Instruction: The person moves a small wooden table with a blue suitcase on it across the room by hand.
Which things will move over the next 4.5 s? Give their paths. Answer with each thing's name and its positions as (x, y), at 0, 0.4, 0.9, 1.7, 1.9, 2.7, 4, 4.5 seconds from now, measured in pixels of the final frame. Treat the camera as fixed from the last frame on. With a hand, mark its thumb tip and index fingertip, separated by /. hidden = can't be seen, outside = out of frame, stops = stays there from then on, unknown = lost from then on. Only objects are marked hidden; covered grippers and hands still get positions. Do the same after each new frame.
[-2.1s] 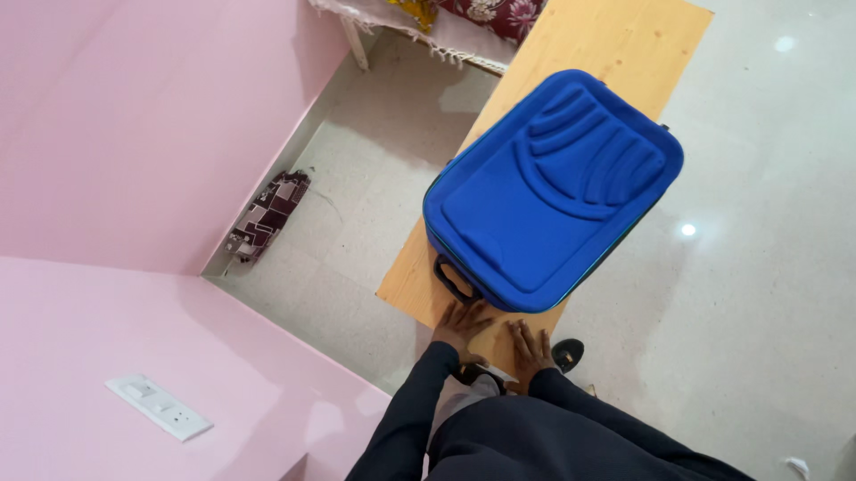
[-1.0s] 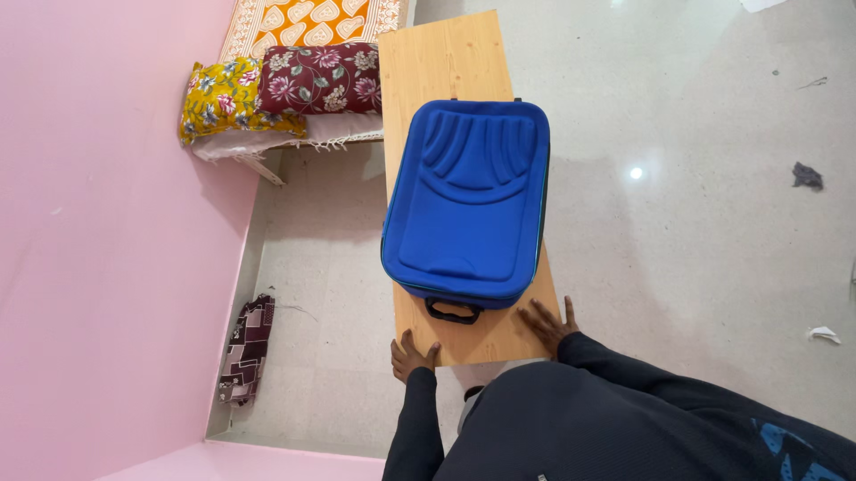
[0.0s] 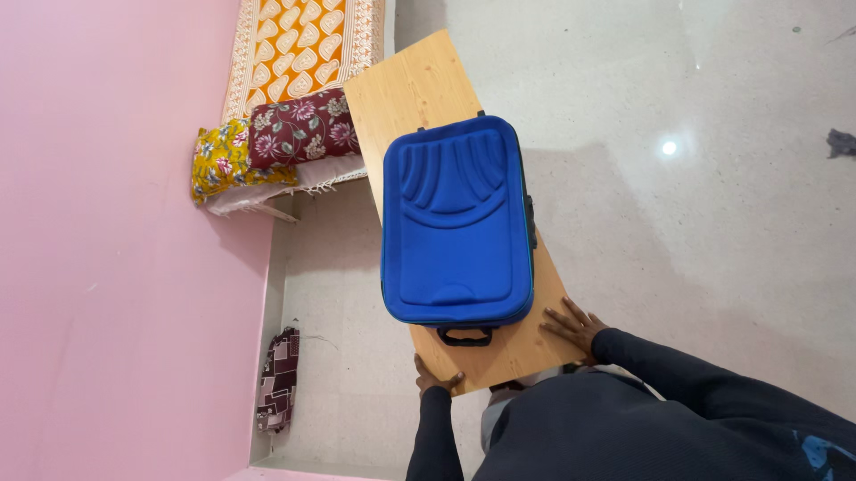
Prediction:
light wooden table: (455, 214) (453, 215) (454, 210) (483, 189) (493, 184) (492, 169) (529, 123) (529, 116)
blue suitcase: (456, 222) (457, 221) (461, 219) (494, 189) (505, 181) (511, 172) (552, 105) (550, 107)
left hand: (467, 373)/(408, 350) (458, 365)/(412, 353) (452, 360)/(414, 353) (499, 345)/(475, 349) (524, 334)/(496, 341) (529, 318)/(503, 328) (612, 243)/(589, 266) (615, 243)/(594, 263)
right hand: (581, 371)/(542, 322) (555, 363)/(573, 343) (568, 323)/(588, 330) (623, 279)/(631, 295) (645, 256)/(652, 269) (652, 250)/(686, 265) (714, 136)/(718, 158) (714, 146)/(714, 157)

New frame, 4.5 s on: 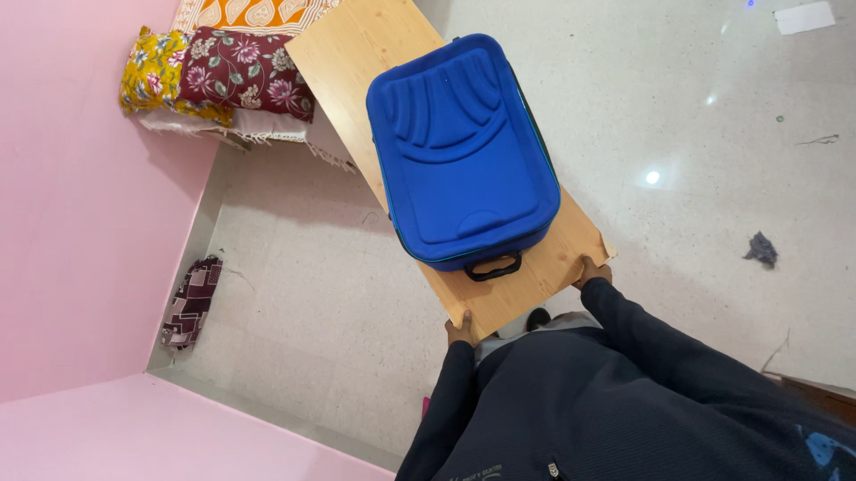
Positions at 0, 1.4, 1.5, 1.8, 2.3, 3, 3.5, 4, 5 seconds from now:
light wooden table: (439, 154) (493, 101) (495, 98) (480, 106) (502, 94) (515, 56) (515, 54) (512, 39) outside
blue suitcase: (461, 151) (511, 84) (513, 85) (507, 86) (513, 91) (528, 46) (533, 44) (529, 41) outside
left hand: (470, 304)/(455, 311) (579, 274)/(543, 243) (578, 267)/(536, 235) (562, 244)/(512, 244) (561, 227)/(532, 242) (606, 199)/(564, 207) (620, 187)/(575, 198) (603, 158)/(583, 196) (672, 93)/(626, 131)
right hand: (582, 247)/(585, 254) (649, 150)/(656, 158) (650, 161)/(651, 172) (646, 176)/(643, 191) (655, 142)/(651, 161) (686, 82)/(686, 109) (691, 76)/(691, 94) (699, 58)/(683, 82) outside

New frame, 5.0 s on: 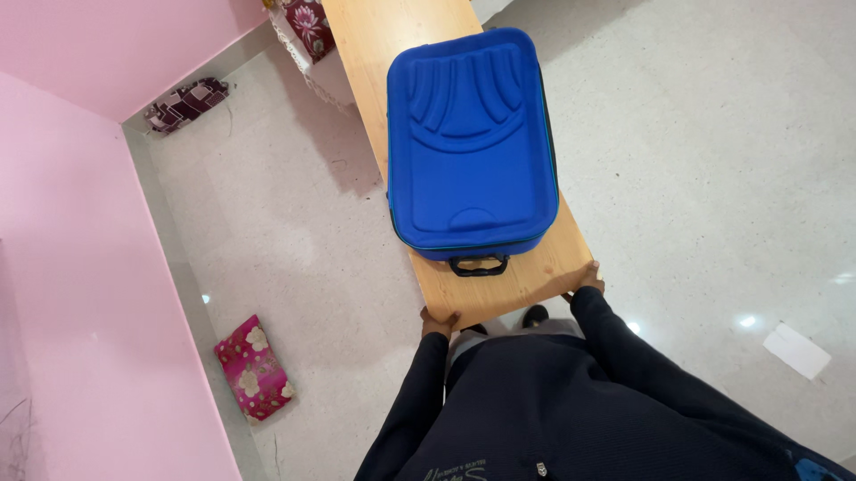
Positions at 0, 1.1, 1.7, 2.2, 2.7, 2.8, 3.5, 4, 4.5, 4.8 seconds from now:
light wooden table: (452, 136) (499, 88) (511, 100) (523, 96) (568, 43) (573, 43) (566, 31) (590, 25) (635, 20) (619, 37)
blue suitcase: (472, 142) (531, 98) (530, 92) (534, 104) (587, 32) (594, 34) (590, 27) (597, 25) (658, 17) (650, 28)
left hand: (463, 308)/(425, 298) (563, 272)/(523, 273) (570, 271)/(528, 271) (581, 251)/(537, 275) (663, 203)/(618, 226) (669, 197)/(626, 218) (644, 180)/(615, 214) (647, 188)/(633, 226) (724, 173)/(705, 212) (723, 177)/(700, 212)
right hand: (599, 255)/(589, 268) (667, 185)/(658, 202) (664, 190)/(658, 200) (677, 189)/(675, 200) (752, 84)/(741, 107) (755, 82)/(746, 103) (769, 78)/(781, 73) (738, 91)/(735, 48) (809, 56)/(797, 20) (812, 70)/(820, 59)

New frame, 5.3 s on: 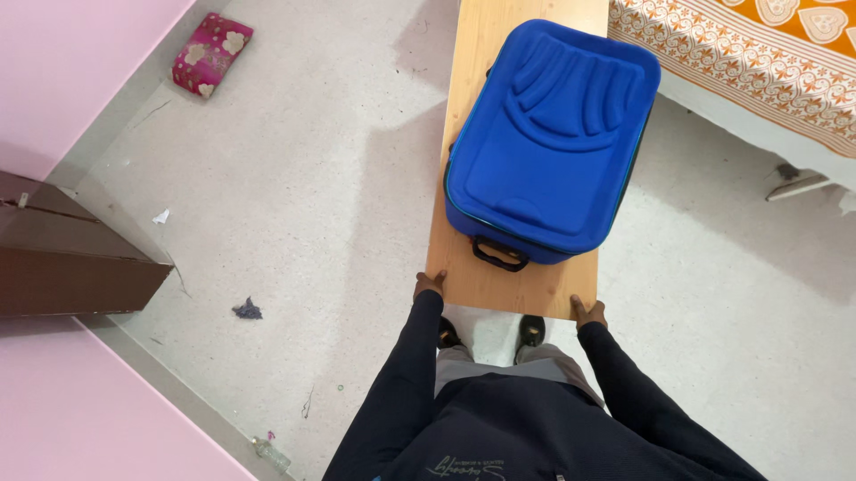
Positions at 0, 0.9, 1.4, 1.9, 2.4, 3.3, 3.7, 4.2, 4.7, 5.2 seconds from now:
light wooden table: (526, 123) (551, 134) (559, 136) (564, 126) (580, 134) (584, 153) stops
blue suitcase: (552, 139) (592, 155) (602, 156) (602, 142) (616, 151) (638, 164) (654, 165) (644, 166) stops
left hand: (448, 264)/(425, 275) (521, 302)/(500, 315) (518, 293)/(491, 299) (517, 298)/(499, 311) (556, 316)/(538, 330) (599, 331)/(566, 331) (586, 334)/(550, 293) (546, 336)/(564, 304) (513, 315)/(520, 295) (412, 235)/(418, 223)
right hand: (568, 288)/(589, 299) (659, 293)/(672, 308) (651, 281)/(672, 296) (659, 286)/(660, 295) (700, 290)/(699, 303) (730, 292)/(747, 301) (643, 313)/(666, 287) (582, 355)/(581, 306) (537, 307)/(546, 265) (490, 224)/(527, 195)

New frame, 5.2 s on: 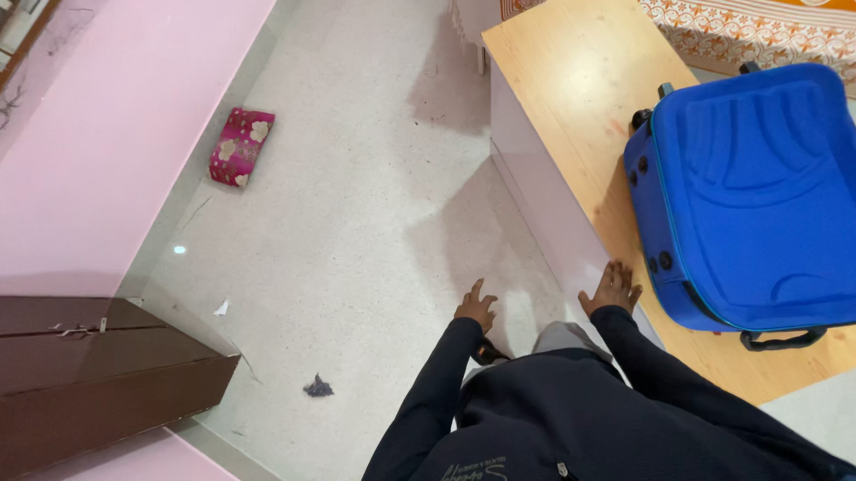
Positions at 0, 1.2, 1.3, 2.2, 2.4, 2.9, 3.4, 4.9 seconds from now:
light wooden table: (682, 184) (682, 184) (682, 184) (682, 184) (682, 184) (682, 184) (639, 169) (622, 195)
blue suitcase: (756, 200) (756, 200) (756, 200) (756, 200) (756, 200) (756, 200) (763, 128) (730, 130)
left hand: (495, 313)/(497, 297) (460, 94)/(461, 89) (463, 85)/(465, 86) (519, 3)/outside outside outside/(577, 10) (581, 0)/(576, 23) (531, 23)/(556, 38)
right hand: (577, 288)/(613, 253) (509, 70)/(529, 41) (509, 68)/(530, 38) (501, 2)/outside outside (536, 8)/(566, 2) outside/(558, 15) (491, 43)/(522, 41)

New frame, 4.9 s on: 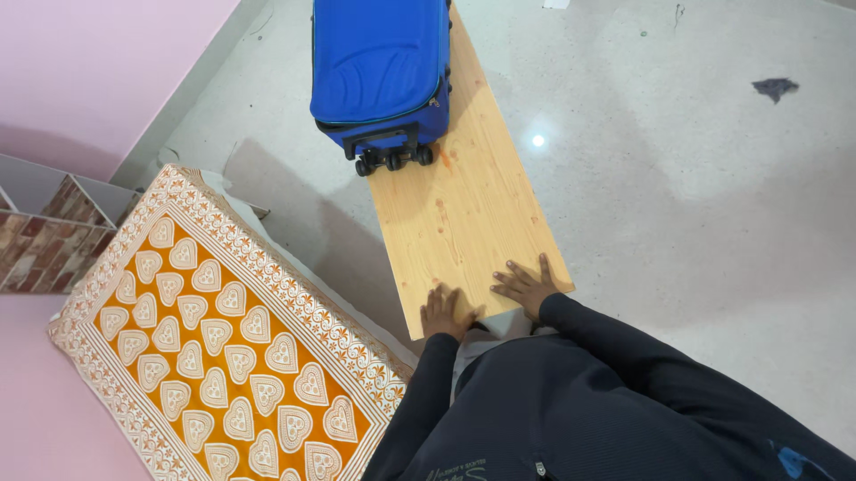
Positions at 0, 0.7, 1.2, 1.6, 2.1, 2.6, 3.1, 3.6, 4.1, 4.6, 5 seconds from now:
light wooden table: (435, 154) (429, 154) (432, 163) (459, 148) (468, 142) (471, 147) (468, 138) (502, 124) (520, 109) (525, 105) (526, 103)
blue suitcase: (381, 59) (375, 55) (380, 46) (391, 32) (397, 38) (400, 51) (402, 45) (414, 26) (427, 33) stops
left hand: (475, 314)/(454, 288) (415, 306)/(385, 301) (411, 292)/(397, 303) (450, 274)/(446, 290) (478, 274)/(469, 296) (492, 291)/(476, 307) (488, 284)/(485, 308) (539, 262)/(527, 288) (586, 240)/(568, 267) (584, 250)/(578, 266) (577, 254)/(576, 268)
right hand: (526, 302)/(492, 289) (543, 290)/(579, 295) (565, 251)/(577, 287) (602, 214)/(624, 249) (617, 208)/(650, 236) (614, 232)/(620, 250) (620, 229)/(599, 244) (670, 175)/(651, 203) (689, 155)/(692, 190) (695, 179)/(680, 195) (708, 162)/(676, 187)

